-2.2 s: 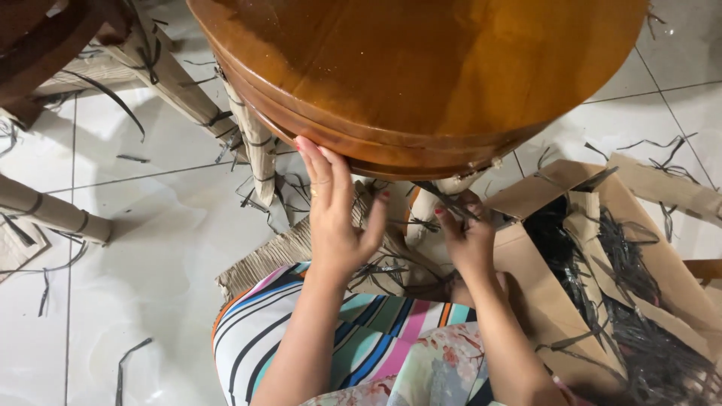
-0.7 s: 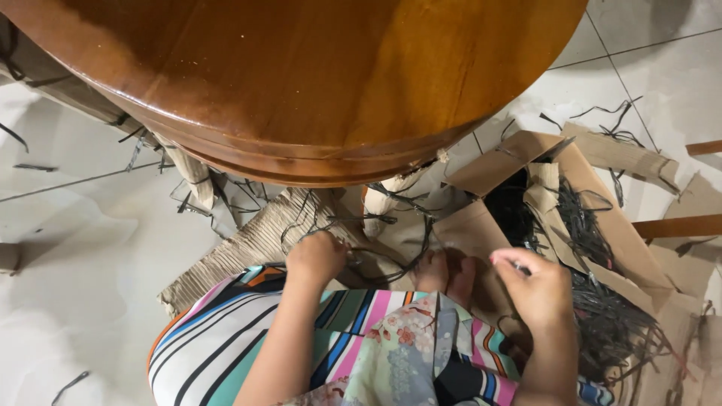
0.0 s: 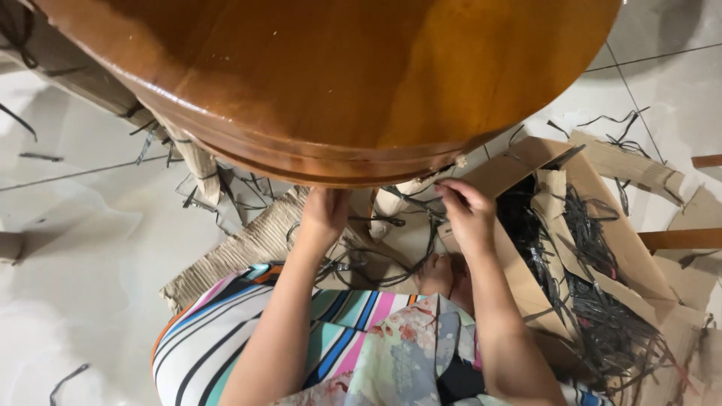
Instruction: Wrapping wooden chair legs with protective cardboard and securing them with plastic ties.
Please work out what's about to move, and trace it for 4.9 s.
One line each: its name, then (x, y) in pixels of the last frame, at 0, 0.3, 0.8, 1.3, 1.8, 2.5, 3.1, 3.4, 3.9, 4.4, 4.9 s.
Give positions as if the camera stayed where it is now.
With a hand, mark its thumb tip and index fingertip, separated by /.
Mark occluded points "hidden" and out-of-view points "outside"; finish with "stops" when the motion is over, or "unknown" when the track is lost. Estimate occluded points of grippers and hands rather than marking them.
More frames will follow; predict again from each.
bundle of black plastic ties: (359, 266) (360, 260) (356, 256) (361, 235) (356, 190) (363, 197) (356, 187) (356, 189) (355, 199) (357, 207) (352, 203)
left hand: (344, 198)/(345, 178) (366, 196)/(367, 179) (351, 178)/(355, 181) (352, 219)/(357, 223) (377, 235)/(378, 228) (373, 226)/(379, 227) (371, 213)/(376, 210) (373, 203)/(371, 201) (364, 207)/(362, 203) (360, 215)/(361, 214) (355, 211)/(360, 204)
right hand: (436, 191)/(437, 190) (415, 178)/(417, 189) (408, 194)/(416, 198) (395, 214)/(393, 213) (386, 221)/(385, 229) (375, 230)/(384, 216) (386, 215)/(383, 218) (379, 216)/(375, 221) (373, 219)/(372, 222) (391, 213)/(385, 210) (388, 215)/(384, 214)

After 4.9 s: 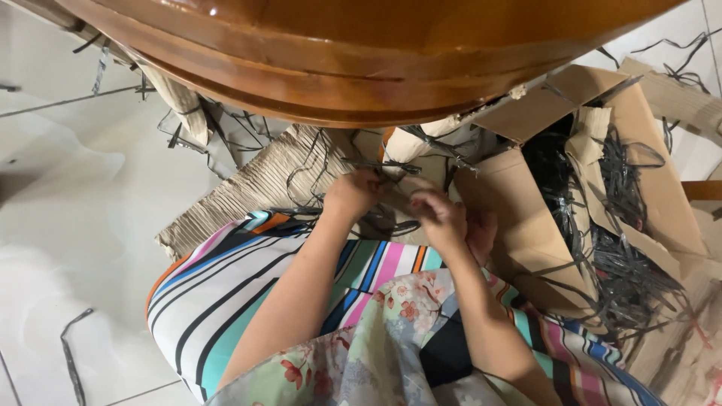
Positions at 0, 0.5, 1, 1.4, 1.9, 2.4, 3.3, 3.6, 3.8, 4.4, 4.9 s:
left hand: (371, 192)/(377, 183) (371, 181)/(373, 180) (388, 176)/(386, 179) (397, 182)/(390, 185) (394, 177)/(391, 175) (388, 182)/(393, 175) (391, 180)/(385, 175) (392, 178)/(386, 178) stops
right hand: (410, 201)/(406, 198) (419, 194)/(416, 192) (411, 182)/(408, 183) (416, 189)/(418, 196) (415, 188)/(415, 198) (413, 178)/(416, 177) (397, 207)/(396, 205) (406, 204)/(413, 186) (408, 183)/(415, 169) (403, 184)/(401, 178) (399, 186)/(399, 180)

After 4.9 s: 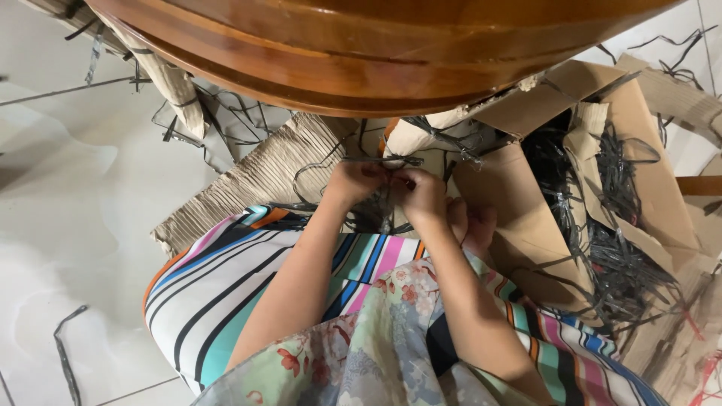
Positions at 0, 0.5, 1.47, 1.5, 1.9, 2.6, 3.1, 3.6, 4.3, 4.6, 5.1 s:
bundle of black plastic ties: (381, 203) (381, 202) (382, 197) (382, 197) (381, 199) (377, 202) (363, 210) (394, 211) (435, 203) (455, 203) (474, 221)
left hand: (385, 179)/(381, 177) (383, 176)/(380, 178) (386, 178)/(377, 177) (386, 177)/(378, 177) (392, 176)/(382, 179) (368, 166)/(359, 153) (340, 177)/(325, 171) (384, 212)/(383, 212) (434, 228)/(429, 234) (437, 213)/(442, 207) (436, 207)/(440, 199)
right hand: (392, 181)/(392, 175) (391, 178)/(394, 174) (397, 181)/(391, 177) (397, 181)/(392, 177) (397, 184)/(394, 179) (407, 183)/(411, 180) (372, 210)/(373, 195) (392, 193)/(392, 192) (441, 196)/(447, 195) (458, 192)/(471, 183) (481, 226)/(478, 234)

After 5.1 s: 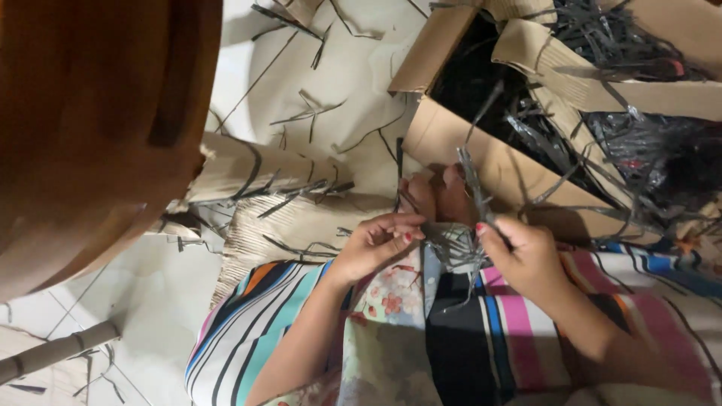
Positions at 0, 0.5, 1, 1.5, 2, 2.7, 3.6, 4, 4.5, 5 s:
bundle of black plastic ties: (468, 231) (428, 238) (522, 262) outside outside outside outside outside outside outside
left hand: (412, 238)/(420, 217) (423, 247)/(427, 225) (449, 290)/(460, 269) outside outside outside outside outside outside outside
right hand: (479, 234)/(480, 245) (442, 246)/(454, 247) (553, 278)/(568, 288) outside outside outside outside outside outside outside

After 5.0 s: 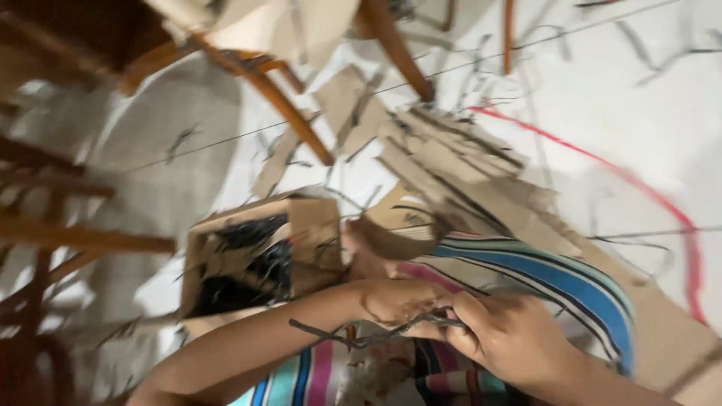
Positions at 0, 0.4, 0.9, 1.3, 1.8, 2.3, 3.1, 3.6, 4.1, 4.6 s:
bundle of black plastic ties: (417, 323) (429, 311) (318, 335) (264, 333) (251, 326) (369, 292) (407, 258) (335, 304) (259, 288) (254, 299)
left hand: (433, 334)/(448, 330) (411, 308)/(424, 323) (294, 331)/(298, 337) (240, 350)/(250, 342) (240, 349)/(246, 345) (349, 317)/(358, 304) (404, 247)/(404, 261) (293, 304)/(307, 293) (237, 310)/(236, 285) (261, 306)/(261, 299)
right hand: (450, 325)/(455, 309) (458, 319)/(469, 308) (364, 324)/(366, 313) (307, 315)/(303, 300) (290, 333)/(293, 326) (407, 318)/(398, 310) (436, 288)/(413, 245) (389, 320)/(371, 295) (291, 280)/(281, 270) (266, 284)/(273, 279)

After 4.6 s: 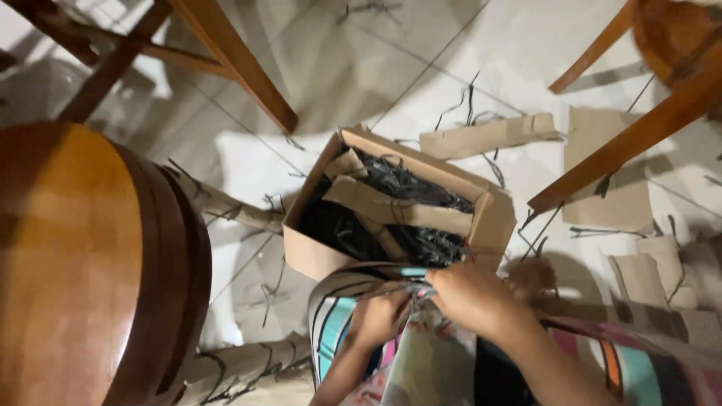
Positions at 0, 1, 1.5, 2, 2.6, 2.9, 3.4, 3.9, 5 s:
bundle of black plastic ties: (408, 293) (619, 373) (631, 316) (515, 196) (510, 184) (529, 203) (569, 258) (571, 288) (642, 312)
wooden chair with cardboard-covered seat: (683, 62) (683, 62) (683, 62) (663, 76) (658, 98) (684, 103) outside (684, 146) (684, 146)
left hand: (410, 305)/(409, 294) (590, 384)/(599, 369) (605, 302)/(625, 303) (496, 196)/(503, 152) (513, 187)/(517, 160) (525, 205)/(537, 178) (555, 265)/(576, 234) (561, 329)/(576, 298) (558, 299)/(564, 278)
right hand: (440, 295)/(446, 294) (646, 378)/(620, 336) (662, 333)/(640, 307) (526, 210)/(531, 200) (509, 189)/(523, 186) (526, 209)/(543, 213) (585, 271)/(600, 268) (583, 303)/(587, 299) (649, 320)/(644, 314)

